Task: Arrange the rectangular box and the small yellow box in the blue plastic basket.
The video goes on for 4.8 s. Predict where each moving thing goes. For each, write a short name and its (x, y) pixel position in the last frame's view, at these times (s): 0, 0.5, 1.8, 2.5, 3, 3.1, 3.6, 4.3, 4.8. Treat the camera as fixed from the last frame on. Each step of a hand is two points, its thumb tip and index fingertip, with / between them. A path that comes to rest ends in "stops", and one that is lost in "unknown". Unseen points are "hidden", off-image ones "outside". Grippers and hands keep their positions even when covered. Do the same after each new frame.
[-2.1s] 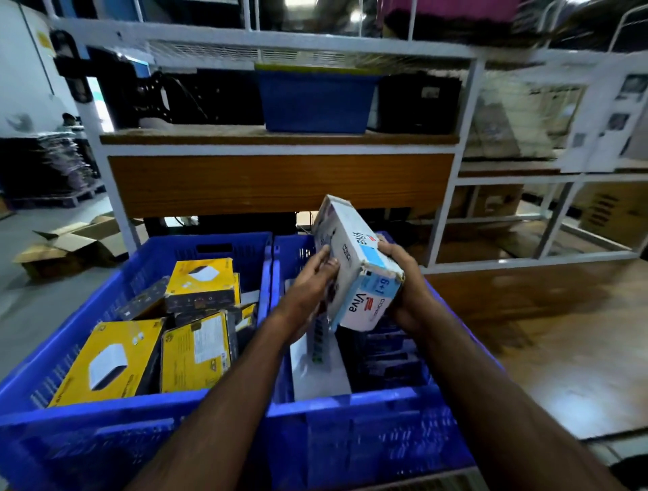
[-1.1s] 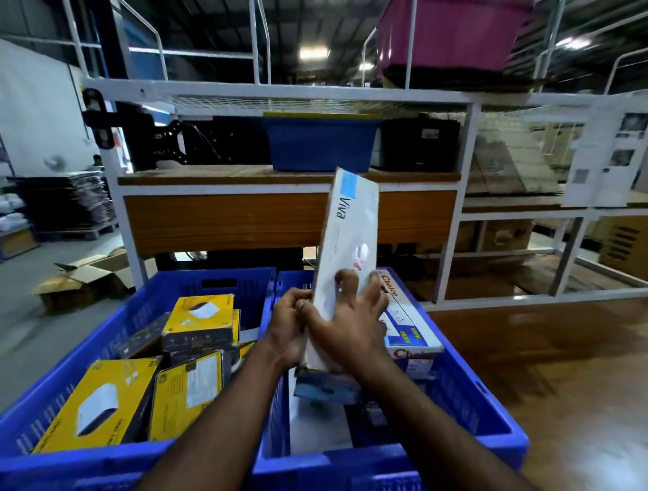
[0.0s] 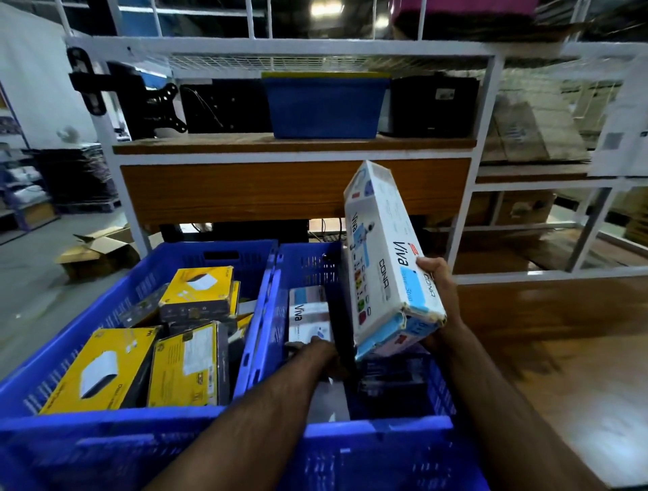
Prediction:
white and light blue Viva box: (385, 263) (401, 267) (296, 326) (289, 344) (259, 374) stops
white and light blue Viva box: (308, 365) (317, 355) (203, 283) (206, 286) (213, 284) (239, 275) (344, 259) (344, 261) (339, 265)

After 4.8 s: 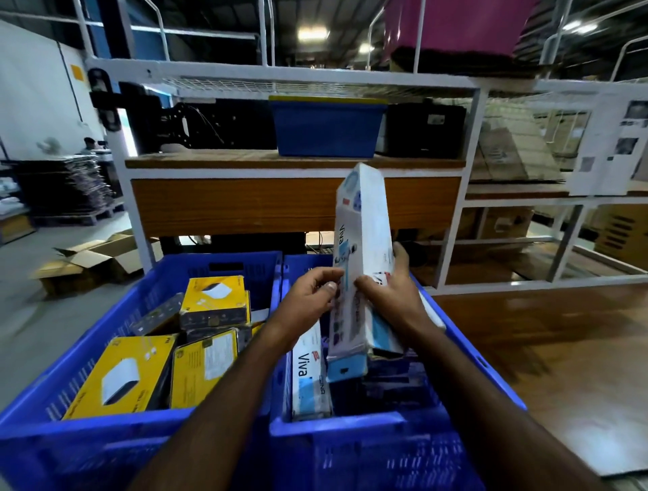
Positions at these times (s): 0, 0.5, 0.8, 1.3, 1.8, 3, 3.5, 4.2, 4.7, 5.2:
white and light blue Viva box: (362, 271) (342, 322) (337, 338) (332, 339) (333, 347) (348, 372) stops
blue and white Choice power strip box: (392, 298) (392, 298) (392, 298) (392, 298) (392, 298) (368, 271) (356, 274) (297, 251) (321, 242) (331, 291)
left hand: (332, 285)/(344, 276) (305, 364)/(305, 351) (307, 364)/(303, 351) (319, 372)/(311, 354) (323, 357)/(315, 346) (346, 291)/(369, 305) (332, 289)/(336, 289) (288, 262)/(314, 275) (309, 283)/(310, 265) (308, 289)/(310, 282)
right hand: (354, 275)/(385, 239) (323, 310)/(339, 305) (317, 333)/(333, 325) (315, 353)/(327, 329) (324, 324)/(318, 319) (363, 307)/(377, 266) (374, 291)/(386, 276) (347, 342)/(349, 278) (344, 313)/(370, 270) (359, 287)/(351, 300)

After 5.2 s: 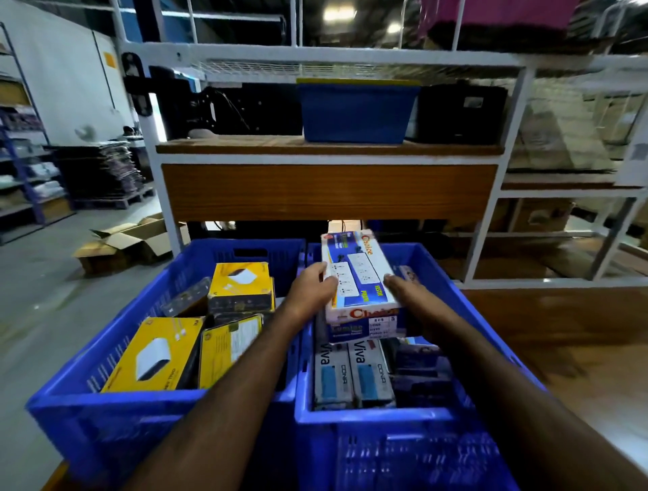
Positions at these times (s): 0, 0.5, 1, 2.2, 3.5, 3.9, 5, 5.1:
blue and white Choice power strip box: (357, 281) (343, 284) (349, 292) (372, 302) stops
blue and white Choice power strip box: (415, 319) (415, 319) (413, 307) (456, 262) (436, 238) (482, 242) (547, 251) (551, 246)
blue and white Choice power strip box: hidden hidden hidden (420, 347) (420, 347) (420, 347) (412, 308) (412, 305)
left hand: (333, 278)/(335, 271) (355, 327)/(345, 292) (347, 338)/(340, 293) (383, 296)/(384, 296) (379, 270)/(401, 271) (407, 312)/(423, 305) unknown
right hand: (386, 278)/(377, 291) (372, 281)/(370, 301) (384, 292)/(385, 305) (422, 302)/(455, 288) (415, 270)/(456, 237) (454, 282)/(474, 248) (489, 286)/(514, 260) (492, 282)/(517, 258)

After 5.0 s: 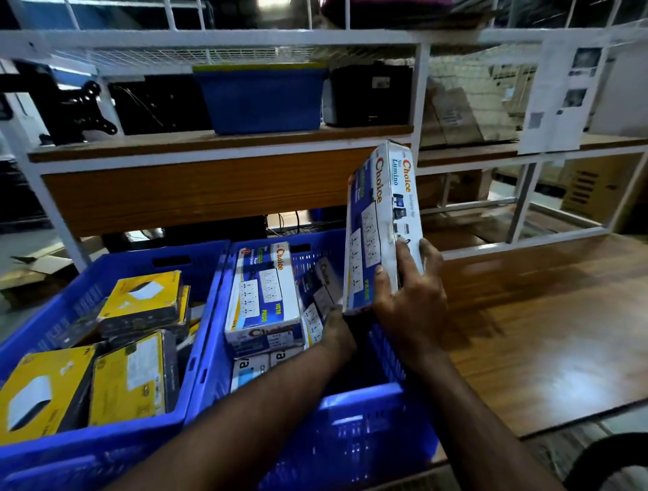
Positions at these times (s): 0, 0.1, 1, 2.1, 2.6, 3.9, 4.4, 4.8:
blue and white Choice power strip box: (382, 229) (386, 222) (400, 182) (342, 290) (344, 301) (351, 285) stops
blue and white Choice power strip box: (324, 297) (324, 294) (309, 296) (235, 260) (249, 266) (294, 223) (293, 194) (328, 255)
right hand: (383, 266)/(406, 237) (385, 262)/(408, 234) (401, 220)/(428, 194) (336, 304)/(342, 282) (313, 266)/(329, 268) (252, 248)/(310, 203) (272, 272)/(290, 216) (329, 274)/(335, 245)

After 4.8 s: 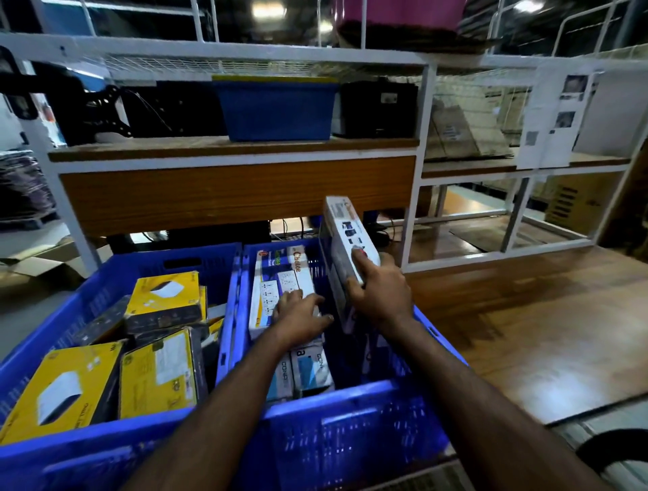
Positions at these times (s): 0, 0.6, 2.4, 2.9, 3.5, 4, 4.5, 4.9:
blue and white Choice power strip box: (347, 258) (334, 293) (333, 279) stops
small yellow charger box: (163, 298) (163, 298) (163, 298) (163, 298) (163, 298) (158, 295) (177, 295) (182, 305)
left hand: (330, 316)/(323, 299) (323, 335)/(312, 290) (281, 341)/(301, 293) (330, 353)/(340, 303) (247, 296)/(243, 284) (90, 303)/(90, 289) (86, 328)/(78, 318) (114, 293)/(113, 282)
right hand: (350, 276)/(355, 248) (336, 312)/(339, 288) (314, 345)/(308, 330) (360, 331)/(362, 329) (252, 289)/(253, 292) (152, 279)/(183, 271) (163, 288)/(189, 279) (145, 301)/(188, 280)

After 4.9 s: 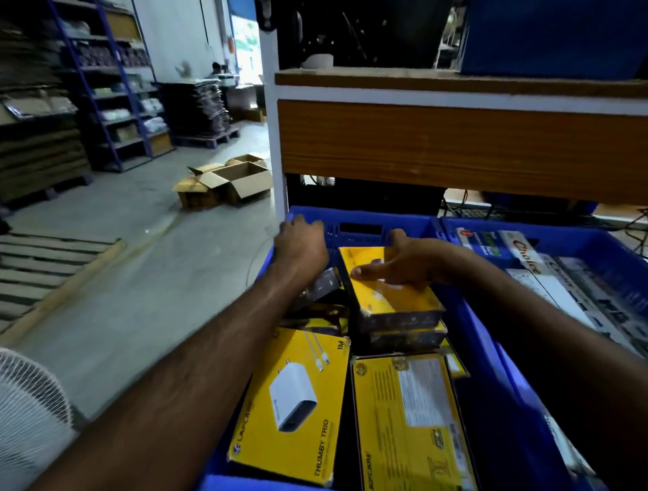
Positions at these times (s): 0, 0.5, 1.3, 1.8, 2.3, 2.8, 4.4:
small yellow charger box: (389, 283) (371, 270) (343, 213) (352, 220) (351, 211) (342, 232) (318, 249)
left hand: (318, 245)/(315, 232) (352, 212)/(338, 236) (323, 219)/(321, 216) (326, 255)/(327, 222) (346, 227)/(343, 226) (332, 226)/(338, 204) unknown
right hand: (356, 269)/(389, 250) (362, 233)/(383, 243) (364, 225)/(361, 226) (375, 211)/(377, 209) (372, 216)/(382, 212) (359, 227)/(348, 198) (337, 246)/(338, 231)

